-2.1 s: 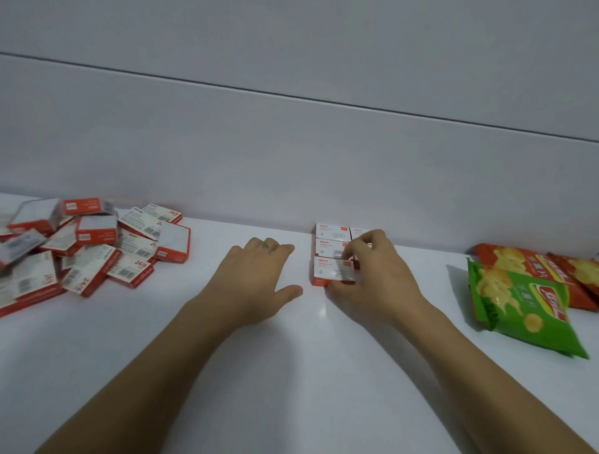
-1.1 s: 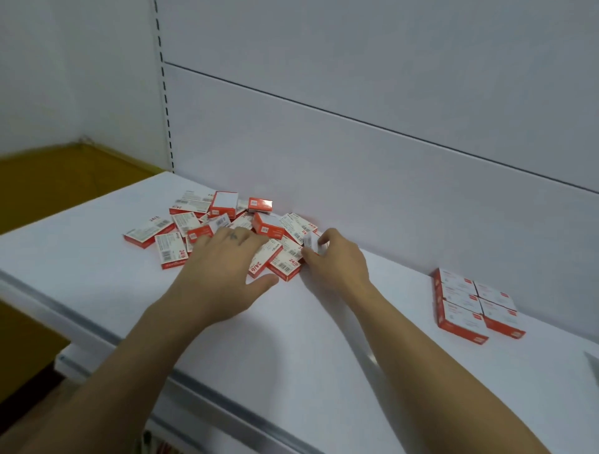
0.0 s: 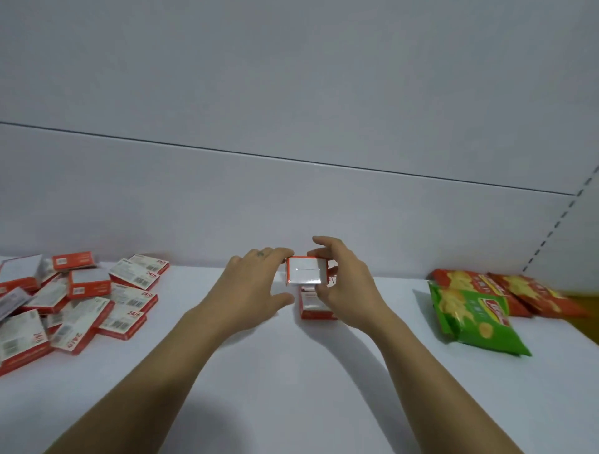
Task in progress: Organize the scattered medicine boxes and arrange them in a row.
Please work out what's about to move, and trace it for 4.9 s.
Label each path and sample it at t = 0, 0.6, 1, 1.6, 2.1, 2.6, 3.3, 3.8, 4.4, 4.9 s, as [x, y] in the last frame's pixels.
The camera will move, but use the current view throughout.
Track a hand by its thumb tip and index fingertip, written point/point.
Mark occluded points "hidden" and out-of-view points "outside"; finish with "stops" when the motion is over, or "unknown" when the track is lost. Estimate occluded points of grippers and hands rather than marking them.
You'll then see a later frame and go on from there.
white and red small box: [306, 271] [273, 277] [282, 281] [283, 276] [291, 267] [298, 269] [361, 303] [355, 305] [358, 308] [358, 308]
left hand: [296, 291]/[295, 248] [280, 292]/[271, 263] [290, 298]/[284, 266] [286, 289]/[274, 249] [292, 285]/[288, 251] [295, 277]/[282, 249] [317, 333]/[321, 297] [320, 334]/[324, 295] [283, 294]/[281, 257] [119, 310]/[104, 267]
right hand: [320, 288]/[311, 239] [281, 292]/[279, 257] [284, 284]/[280, 264] [291, 279]/[286, 260] [305, 263]/[292, 258] [295, 291]/[297, 249] [363, 317]/[358, 287] [358, 312]/[354, 295] [302, 284]/[303, 236] [156, 315]/[150, 262]

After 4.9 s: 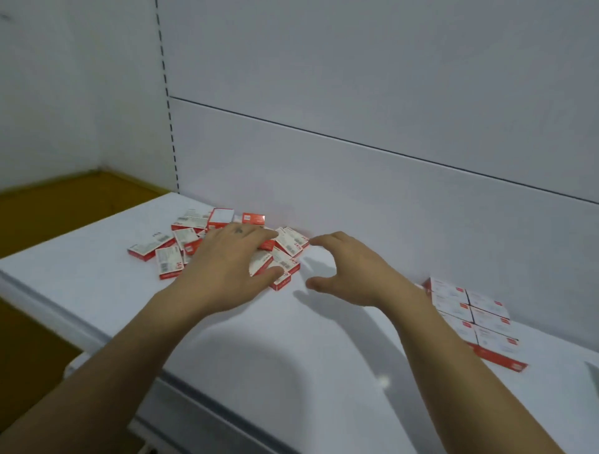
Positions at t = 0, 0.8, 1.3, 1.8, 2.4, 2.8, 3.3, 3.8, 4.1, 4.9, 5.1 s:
flat red-edged 24/6 box: [260, 262] [249, 268] [364, 252] [454, 284] [418, 300] [417, 285] [415, 316] [432, 292] [418, 293] [390, 275] [393, 273]
left hand: [284, 264]/[279, 229] [239, 286]/[231, 246] [340, 275]/[344, 230] [410, 305]/[419, 258] [412, 309]/[421, 294] [411, 276]/[409, 260] [412, 281]/[413, 279] [420, 304]/[424, 273] [414, 309]/[414, 274] [385, 275]/[385, 263] [386, 270]/[386, 263]
right hand: [304, 279]/[307, 235] [239, 281]/[257, 248] [351, 267]/[372, 237] [440, 290]/[463, 275] [415, 303]/[426, 289] [432, 295]/[429, 280] [414, 314]/[416, 282] [455, 293]/[457, 290] [441, 293]/[439, 279] [442, 291]/[436, 278] [435, 293]/[433, 283]

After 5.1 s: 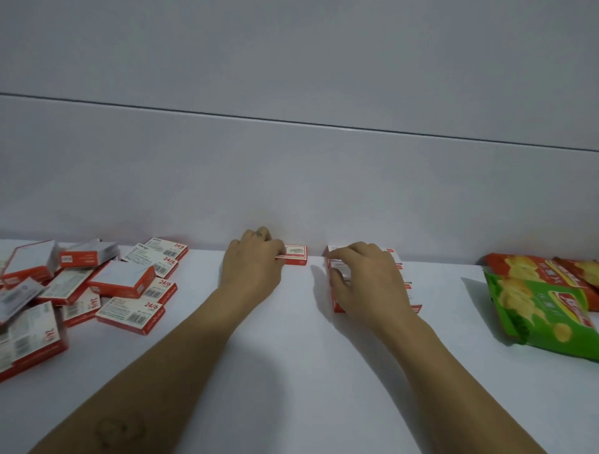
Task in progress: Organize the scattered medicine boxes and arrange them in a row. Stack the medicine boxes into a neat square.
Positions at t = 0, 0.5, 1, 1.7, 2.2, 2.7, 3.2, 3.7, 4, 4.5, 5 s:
flat red-edged 24/6 box: [130, 315] [130, 315] [130, 315] [120, 316] [118, 326] [269, 281] [368, 261] [377, 276] [395, 285] [380, 282] [399, 287]
left hand: [282, 254]/[282, 246] [287, 252]/[288, 249] [248, 294]/[245, 246] [59, 371]/[27, 311] [99, 357]/[68, 296] [266, 304]/[245, 241] [359, 284]/[354, 240] [368, 298]/[365, 264] [392, 305]/[394, 268] [390, 302]/[370, 265] [380, 286]/[380, 274]
right hand: [333, 266]/[329, 255] [308, 286]/[318, 257] [279, 282]/[285, 243] [119, 326]/[138, 302] [135, 340]/[125, 298] [286, 286]/[278, 257] [387, 276]/[388, 248] [384, 285]/[391, 247] [377, 298]/[390, 260] [396, 281]/[379, 262] [385, 300]/[384, 254]

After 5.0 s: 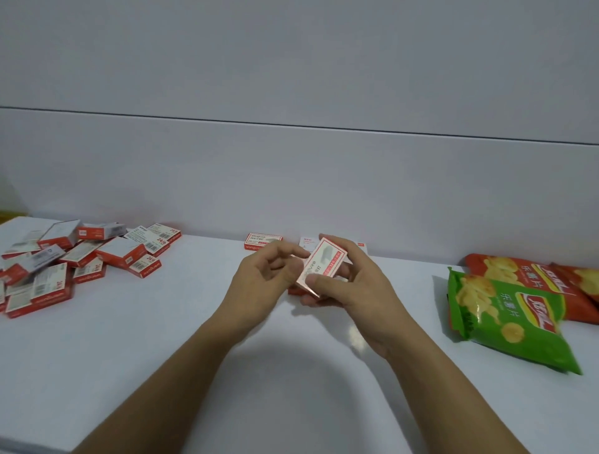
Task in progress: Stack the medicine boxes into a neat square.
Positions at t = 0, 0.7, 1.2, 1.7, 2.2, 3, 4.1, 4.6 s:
flat red-edged 24/6 box: [321, 266] [305, 256] [234, 232] [233, 239] [239, 240] [229, 238] stops
white and red small box: [121, 252] [121, 252] [121, 252] [121, 252] [121, 252] [121, 252] [218, 231] [227, 242]
left hand: [306, 265]/[308, 254] [301, 272]/[292, 242] [226, 244]/[229, 222] [222, 243]/[224, 228] [228, 237]/[231, 232] [93, 260]/[89, 224] [205, 244]/[206, 200] [216, 257]/[214, 228]
right hand: [309, 278]/[317, 238] [323, 255]/[321, 238] [272, 236]/[266, 217] [272, 229]/[264, 214] [260, 233]/[257, 221] [125, 260]/[138, 229] [220, 241]/[217, 201] [232, 254]/[237, 212]

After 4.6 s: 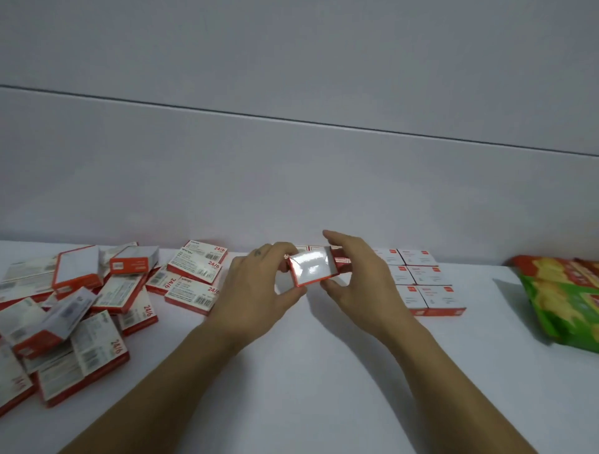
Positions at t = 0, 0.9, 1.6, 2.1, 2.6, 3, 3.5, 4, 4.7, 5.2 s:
white and red small box: [313, 266] [389, 264] [388, 283] [437, 253] [421, 249] [386, 251] [386, 252] [389, 253] [395, 254] [395, 254]
flat red-edged 24/6 box: [192, 295] [192, 295] [192, 295] [192, 295] [192, 295] [192, 295] [192, 295] [192, 295] [189, 295] [225, 289]
left hand: [307, 285]/[298, 250] [388, 290]/[386, 246] [388, 309]/[377, 263] [391, 325]/[385, 268] [403, 311]/[390, 267] [410, 307]/[394, 278] [407, 309]/[392, 277] [355, 293]/[329, 252] [165, 360]/[126, 323] [225, 332]/[184, 278]
right hand: [320, 279]/[324, 231] [412, 259]/[376, 244] [402, 304]/[400, 261] [442, 272]/[446, 235] [426, 261]/[426, 231] [398, 258]/[391, 245] [400, 255]/[390, 246] [367, 245]/[369, 215] [192, 320]/[203, 296] [250, 298]/[237, 270]

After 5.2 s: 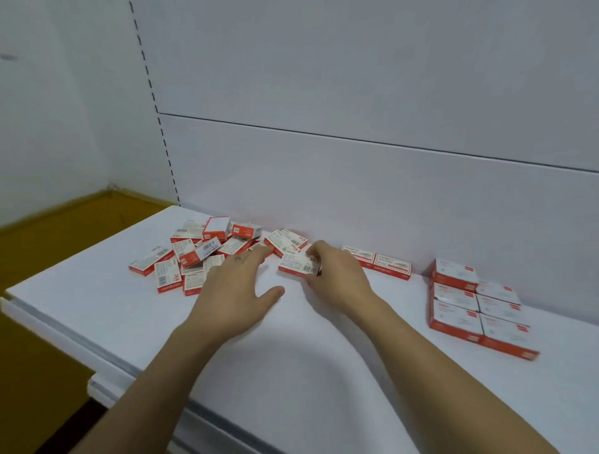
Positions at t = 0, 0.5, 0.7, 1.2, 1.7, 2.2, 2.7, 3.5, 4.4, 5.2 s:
flat red-edged 24/6 box: [299, 265] [427, 279] [434, 285] [408, 291] [410, 291] [412, 297] [424, 307] [404, 290] [357, 268] [360, 267]
left hand: [287, 284]/[270, 241] [409, 293]/[405, 237] [402, 309]/[397, 246] [400, 312]/[404, 263] [418, 312]/[417, 276] [427, 319]/[419, 279] [410, 295]/[411, 280] [404, 306]/[407, 272] [355, 269]/[358, 258] [359, 273]/[357, 243]
right hand: [312, 272]/[308, 250] [440, 291]/[446, 249] [449, 301]/[454, 258] [420, 307]/[426, 262] [405, 292]/[412, 272] [432, 296]/[415, 278] [416, 319]/[415, 267] [419, 296]/[422, 283] [409, 274]/[411, 255] [377, 274]/[394, 239]

